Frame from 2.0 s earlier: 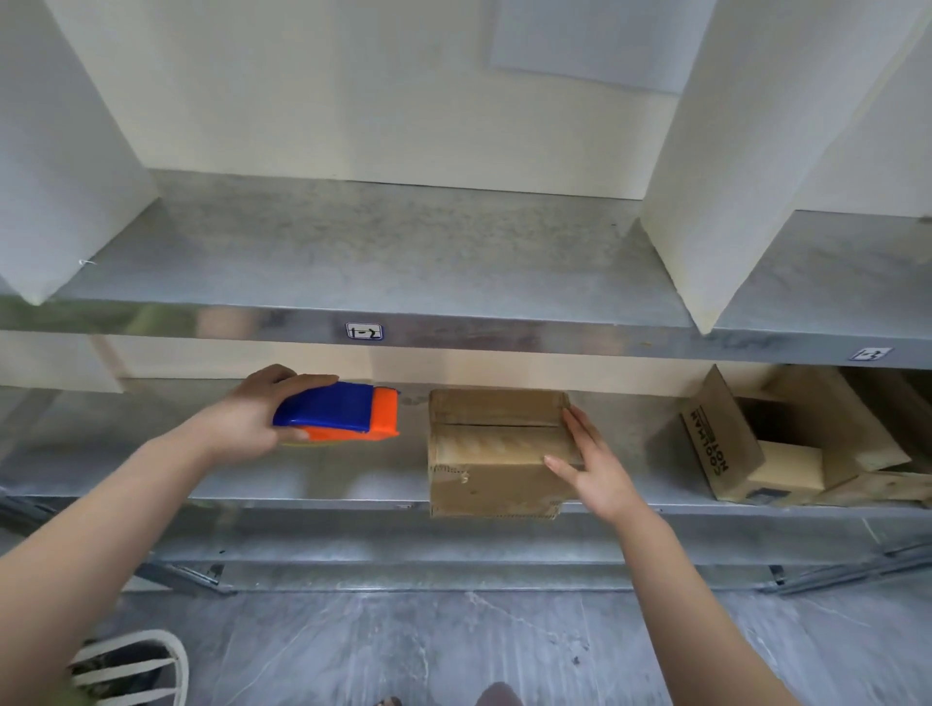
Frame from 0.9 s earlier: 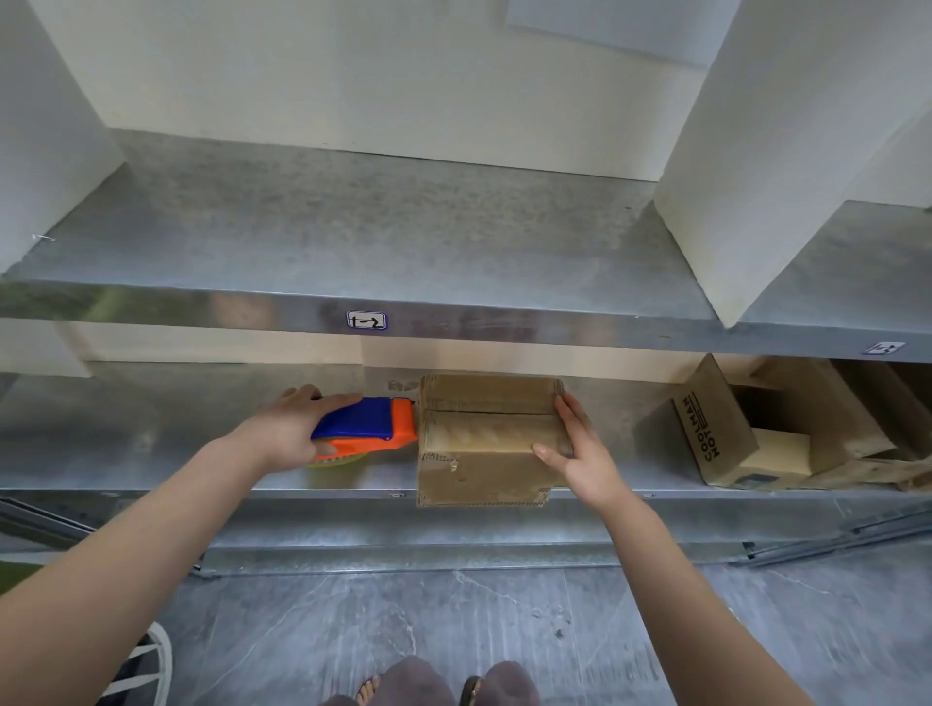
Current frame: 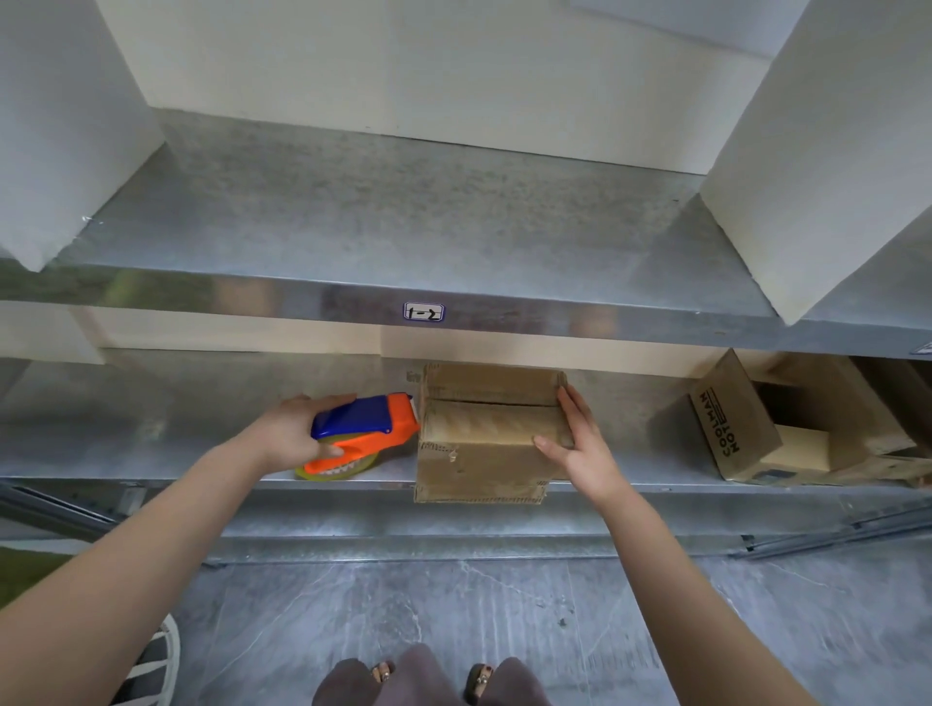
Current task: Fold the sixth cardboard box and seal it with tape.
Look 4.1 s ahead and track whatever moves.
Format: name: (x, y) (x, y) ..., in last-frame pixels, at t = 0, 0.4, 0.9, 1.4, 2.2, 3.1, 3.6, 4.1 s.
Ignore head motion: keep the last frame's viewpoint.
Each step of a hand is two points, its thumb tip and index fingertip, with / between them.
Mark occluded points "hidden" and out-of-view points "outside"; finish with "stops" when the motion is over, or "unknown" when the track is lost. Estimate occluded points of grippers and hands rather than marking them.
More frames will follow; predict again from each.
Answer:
small brown cardboard box: (488, 432) (487, 429) (458, 429) (459, 429) (476, 440) (456, 424) (463, 430) (463, 430)
blue and orange tape dispenser: (355, 432) (331, 442) (337, 428) (310, 432) (310, 432) (310, 432) (304, 430) (318, 426)
left hand: (344, 449)/(355, 390) (329, 443)/(348, 397) (342, 429)/(342, 378) (442, 431)/(440, 391) (452, 450)/(422, 378) (430, 475)/(423, 407) (309, 451)/(308, 398) (310, 446)/(317, 384)
right hand: (535, 434)/(559, 388) (535, 436)/(558, 390) (503, 435)/(527, 384) (502, 434)/(509, 389) (527, 440)/(555, 408) (487, 465)/(491, 415) (313, 460)/(310, 418) (335, 474)/(344, 425)

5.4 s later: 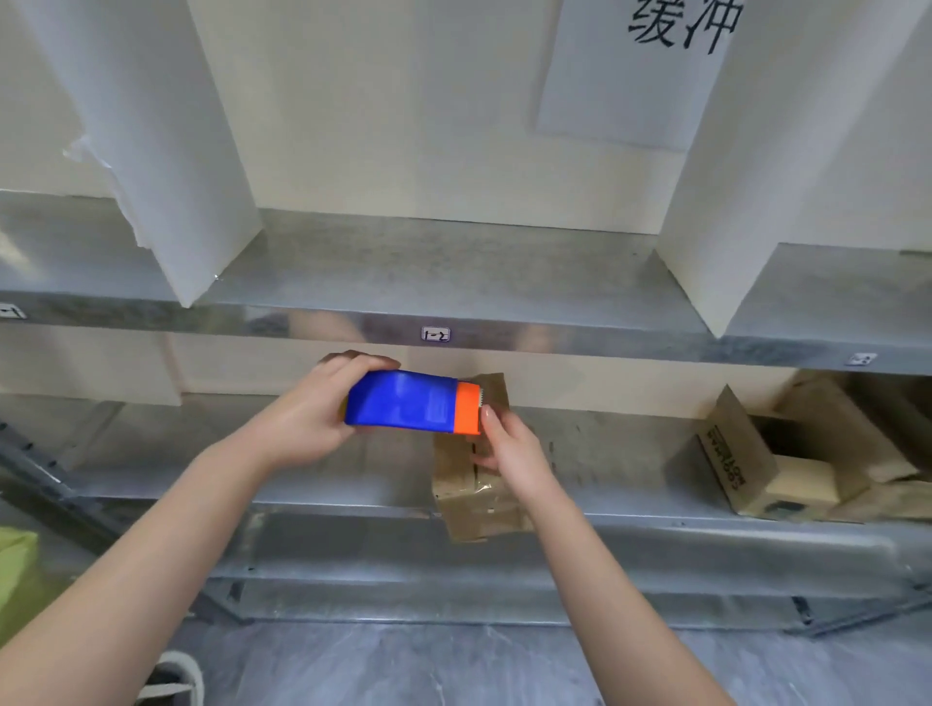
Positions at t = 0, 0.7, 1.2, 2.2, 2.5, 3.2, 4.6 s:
small brown cardboard box: (473, 466) (473, 466) (473, 466) (483, 452) stops
blue and orange tape dispenser: (408, 403) (394, 463) (356, 493) (380, 469) (363, 471) (377, 491) (361, 461)
left hand: (370, 422)/(393, 365) (376, 493)/(379, 429) (328, 525)/(343, 464) (353, 484)/(371, 430) (336, 493)/(359, 430) (355, 500)/(375, 440) (469, 499)/(473, 461)
right hand: (483, 407)/(473, 412) (554, 458)/(547, 466) (529, 479)/(522, 485) (495, 483)/(501, 447) (493, 483)/(506, 441) (495, 483)/(506, 442) (495, 497)/(501, 447)

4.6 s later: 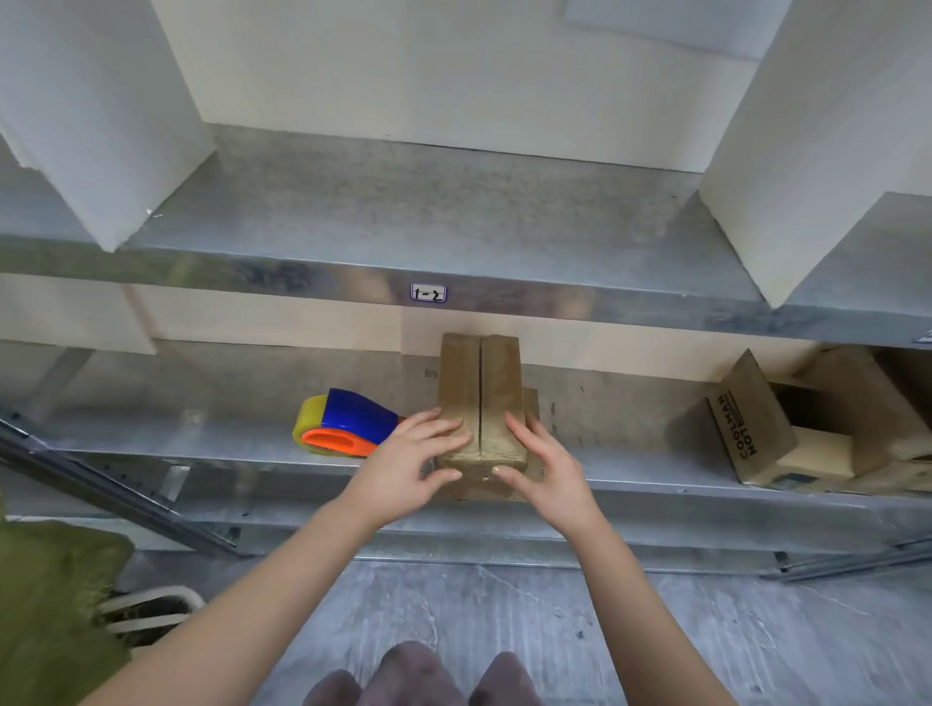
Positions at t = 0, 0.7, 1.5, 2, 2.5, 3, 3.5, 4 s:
small brown cardboard box: (481, 415) (482, 417) (527, 425) (532, 418) (513, 436) (488, 420) stops
left hand: (463, 470)/(470, 429) (447, 466)/(469, 427) (489, 418)/(490, 392) (481, 434)/(490, 388) (496, 464)/(485, 403) (475, 467)/(461, 419) (351, 447)/(352, 394) (342, 446)/(368, 391)
right hand: (492, 469)/(500, 415) (514, 478)/(502, 435) (537, 465)/(557, 429) (589, 458)/(602, 430) (538, 447)/(565, 422) (494, 464)/(503, 410) (378, 461)/(385, 416) (388, 459)/(408, 426)

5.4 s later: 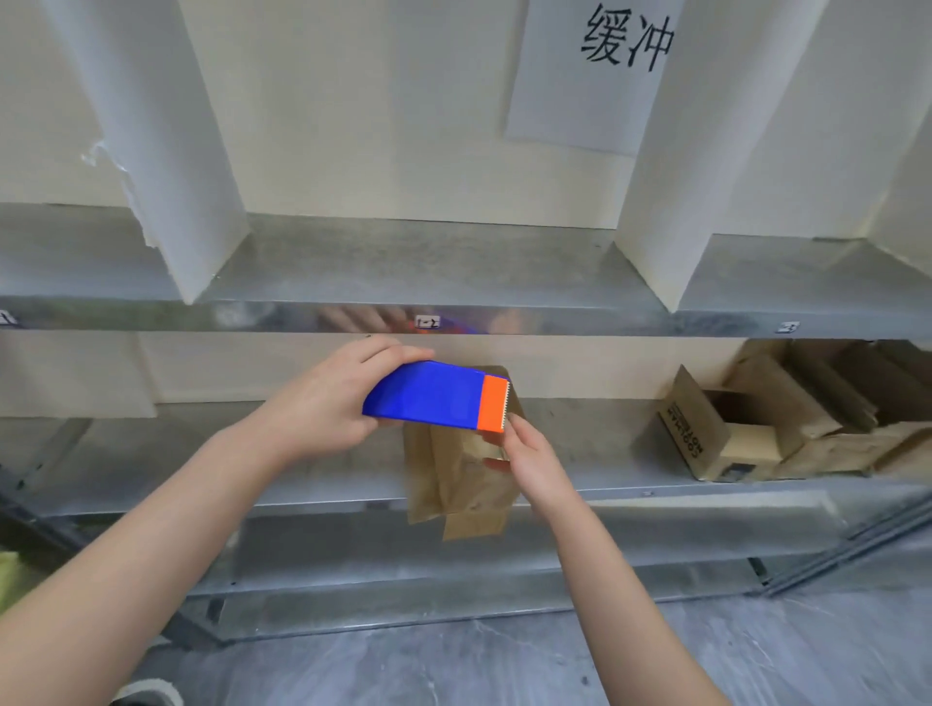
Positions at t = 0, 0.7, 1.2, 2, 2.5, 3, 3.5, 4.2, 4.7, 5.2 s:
small brown cardboard box: (466, 459) (466, 459) (466, 459) (465, 429) (456, 429) (456, 428) (458, 428) (457, 429) (457, 429) (467, 424)
blue and orange tape dispenser: (430, 399) (396, 455) (380, 453) (370, 440) (343, 445) (364, 459) (369, 449) (340, 458) (336, 456) (327, 454)
left hand: (388, 411)/(425, 353) (368, 476)/(385, 412) (356, 467)/(374, 410) (355, 456)/(364, 400) (319, 459)/(338, 405) (347, 478)/(359, 415) (346, 459)/(368, 400) (322, 467)/(340, 416) (325, 466)/(343, 414) (456, 452)/(460, 425)
right hand: (501, 417)/(479, 416) (581, 462)/(574, 471) (541, 463)/(534, 474) (498, 436)/(506, 407) (468, 444)/(467, 418) (469, 445)/(467, 417) (469, 445)/(467, 418) (470, 444)/(467, 417) (472, 444)/(467, 418) (491, 450)/(488, 420)

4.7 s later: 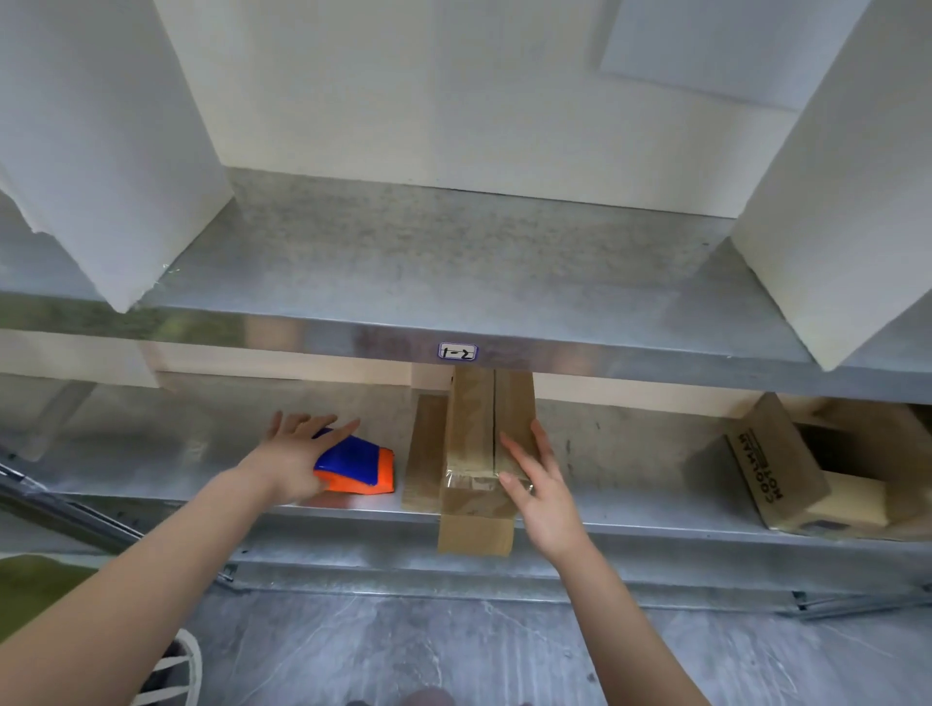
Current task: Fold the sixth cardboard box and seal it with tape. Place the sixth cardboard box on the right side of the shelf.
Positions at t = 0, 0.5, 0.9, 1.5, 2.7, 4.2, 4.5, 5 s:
small brown cardboard box: (485, 451) (497, 450) (490, 453) (491, 451) (500, 453) (552, 445) (545, 450) (536, 454)
left hand: (331, 473)/(354, 413) (481, 493)/(489, 451) (475, 480)/(474, 455) (449, 480)/(476, 449) (477, 459)/(457, 420) (520, 454)/(502, 413) (520, 484)/(505, 425) (526, 516)/(488, 432)
right hand: (502, 474)/(499, 440) (524, 488)/(525, 448) (508, 480)/(524, 462) (530, 489)/(529, 462) (530, 476)/(549, 436) (622, 443)/(617, 419) (587, 469)/(603, 450) (572, 514)/(602, 449)

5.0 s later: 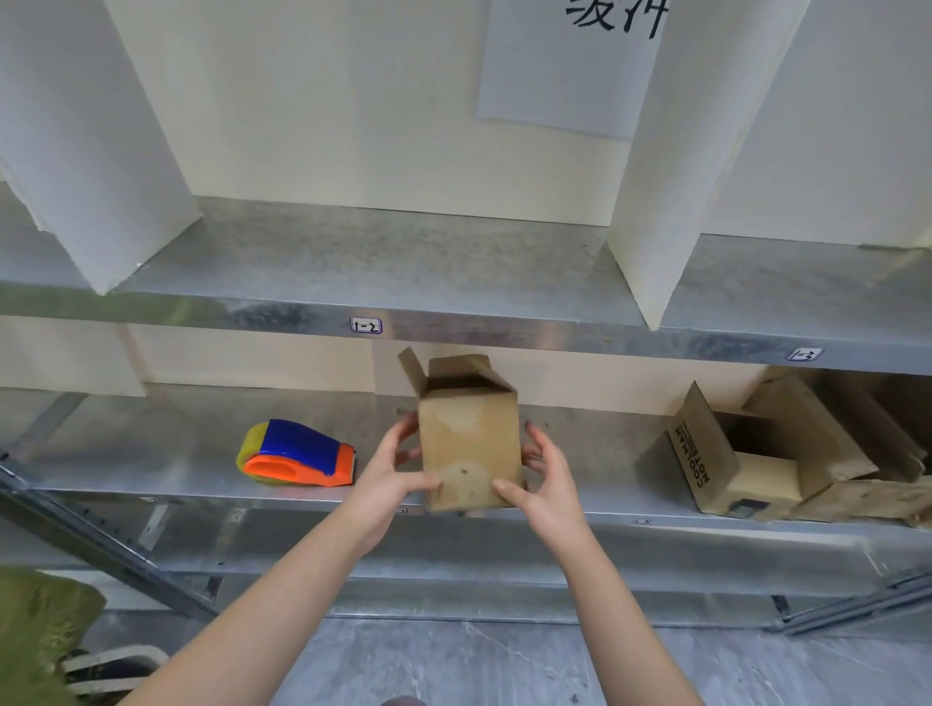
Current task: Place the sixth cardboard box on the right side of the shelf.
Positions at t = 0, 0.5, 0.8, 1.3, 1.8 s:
small brown cardboard box: (467, 434) (458, 450) (459, 445) (592, 454) (704, 452)
left hand: (447, 479)/(421, 413) (436, 526)/(420, 489) (385, 518)/(384, 464) (468, 507)/(480, 455) (688, 508)/(648, 452)
right hand: (493, 482)/(522, 426) (462, 534)/(500, 473) (458, 523)/(496, 463) (599, 533)/(636, 469) (717, 519)/(737, 464)

